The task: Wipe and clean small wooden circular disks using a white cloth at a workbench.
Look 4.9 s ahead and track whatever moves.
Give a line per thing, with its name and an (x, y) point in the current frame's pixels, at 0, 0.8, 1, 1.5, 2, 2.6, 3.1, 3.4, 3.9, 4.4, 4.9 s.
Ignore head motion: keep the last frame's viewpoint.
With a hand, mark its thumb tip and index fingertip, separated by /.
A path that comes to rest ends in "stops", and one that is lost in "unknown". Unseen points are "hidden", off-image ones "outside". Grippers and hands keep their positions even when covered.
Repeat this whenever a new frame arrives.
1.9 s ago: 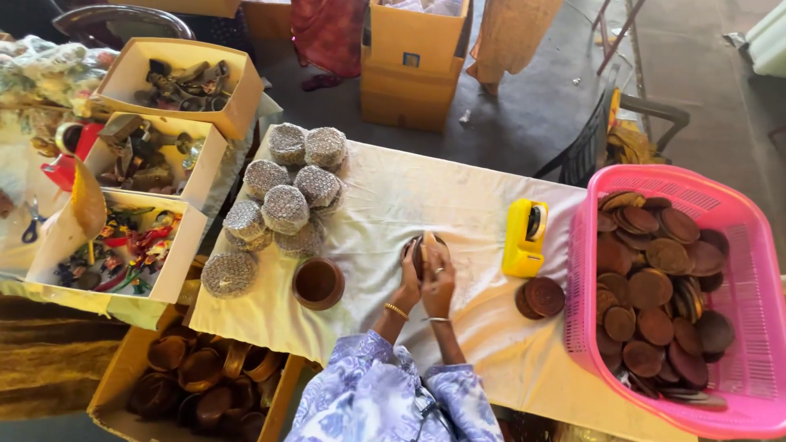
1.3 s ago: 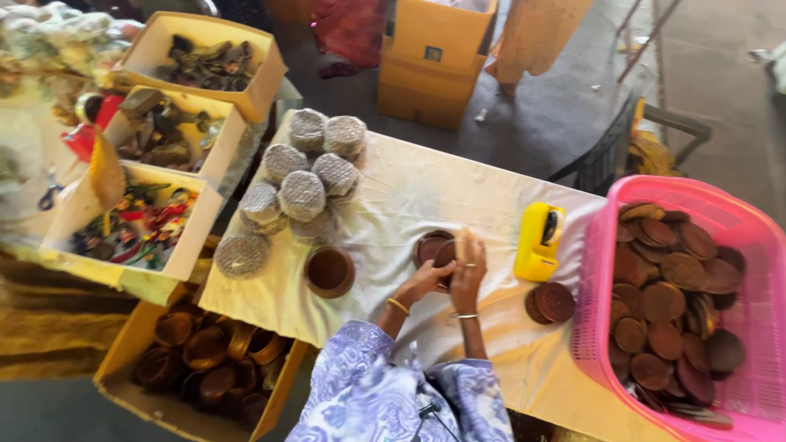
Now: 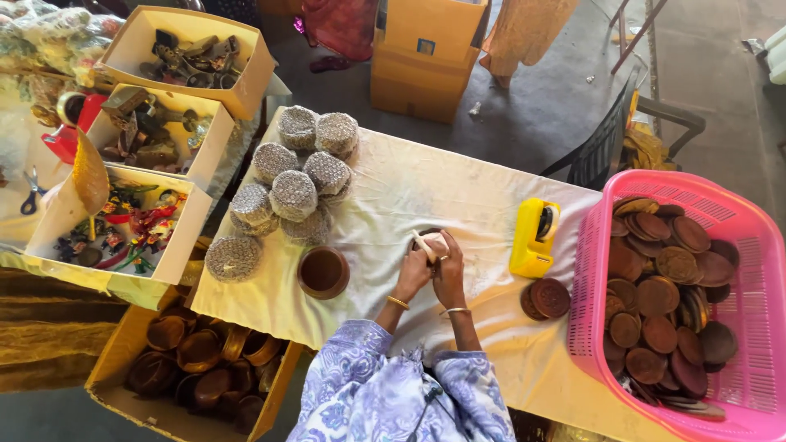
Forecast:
white cloth: (432, 246) (454, 238) (460, 237) (449, 236) (466, 236) (463, 246) (449, 245) (459, 247) (456, 247) (467, 246) (447, 247)
round brown wooden disk: (431, 255) (454, 248) (450, 256) (448, 256) (446, 243) (445, 234) (446, 280) (441, 248) (445, 274) (447, 258) (440, 260)
left hand: (433, 262)/(434, 255) (451, 241)/(448, 237) (449, 244)/(445, 241) (457, 250)/(455, 248) (428, 231)/(435, 231) (427, 224)/(438, 229) (455, 250)/(453, 257) (423, 225)/(429, 239) (450, 277)/(445, 277) (450, 269)/(444, 266) (448, 273)/(438, 275)
right hand: (439, 258)/(430, 239) (459, 258)/(466, 241) (463, 264)/(473, 234) (455, 253)/(453, 233) (465, 248)/(473, 229) (449, 253)/(455, 238) (463, 249)/(454, 237) (465, 247)/(464, 234) (459, 256)/(459, 242) (465, 252)/(468, 240) (450, 258)/(447, 246)

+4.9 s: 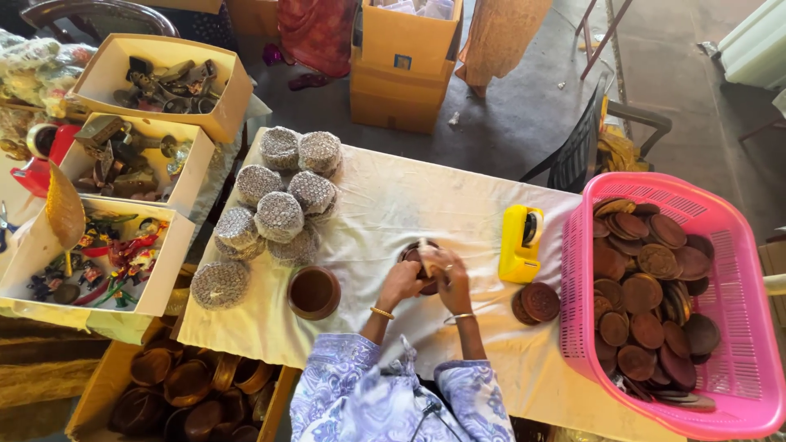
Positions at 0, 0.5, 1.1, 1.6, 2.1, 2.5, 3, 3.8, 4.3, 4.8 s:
white cloth: (429, 254) (423, 257) (457, 264) (445, 258) (444, 260) (435, 256) (438, 257) (437, 255) (433, 262) (444, 274)
left hand: (431, 280)/(422, 283) (429, 281)/(424, 282) (435, 275)/(428, 276) (427, 285)/(421, 281) (430, 283)/(425, 280) (426, 282)/(427, 272) (431, 277)/(429, 269) (428, 286)/(422, 279) (426, 285)/(422, 279) (433, 271)/(429, 259)
right hand: (432, 265)/(429, 252) (430, 270)/(421, 259) (456, 263)/(458, 251) (451, 266)/(452, 252) (442, 271)/(440, 252) (430, 273)/(429, 256) (436, 268)/(433, 251) (436, 269)/(431, 250) (432, 274)/(429, 254) (446, 270)/(445, 263)

